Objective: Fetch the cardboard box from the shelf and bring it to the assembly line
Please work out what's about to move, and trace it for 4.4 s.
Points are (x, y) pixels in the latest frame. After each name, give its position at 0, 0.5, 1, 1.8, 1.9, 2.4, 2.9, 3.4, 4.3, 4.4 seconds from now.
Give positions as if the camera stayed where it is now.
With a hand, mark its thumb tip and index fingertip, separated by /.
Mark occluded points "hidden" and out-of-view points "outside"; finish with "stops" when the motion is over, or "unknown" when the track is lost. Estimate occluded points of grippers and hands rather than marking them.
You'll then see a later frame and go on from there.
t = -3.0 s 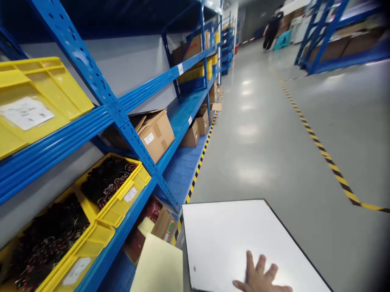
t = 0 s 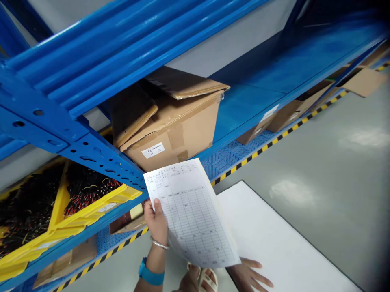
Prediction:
large brown cardboard box with white label: (171, 122) (171, 122) (171, 122) (171, 122) (171, 122) (172, 127) (171, 127) (172, 127) (167, 133) (168, 130)
printed paper sheets: (190, 214) (188, 219) (233, 266) (234, 260) (239, 257) (258, 239) (243, 231) (238, 228) hidden hidden
left hand: (156, 199)/(159, 204) (155, 203)/(157, 209) (194, 262)/(195, 268) (182, 274)/(184, 269) (189, 274)/(190, 268) (207, 266)/(208, 263) (185, 245)/(189, 239) (180, 238)/(186, 236) unknown

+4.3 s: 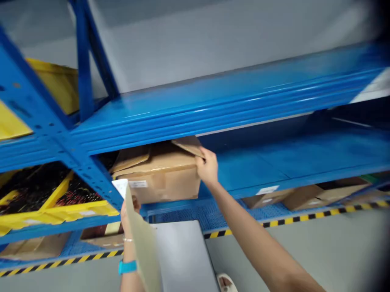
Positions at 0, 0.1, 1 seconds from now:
large brown cardboard box with white label: (160, 171) (163, 169) (170, 178)
right hand: (193, 155)/(195, 147) (210, 163)/(204, 153) (241, 146)/(237, 142)

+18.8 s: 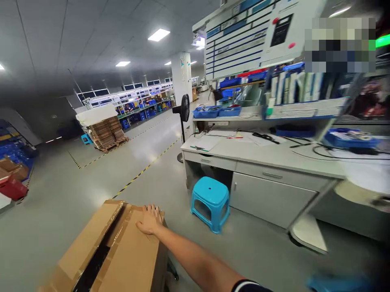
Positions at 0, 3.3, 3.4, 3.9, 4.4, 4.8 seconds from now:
printed paper sheets: hidden hidden hidden hidden (212, 99) (236, 98)

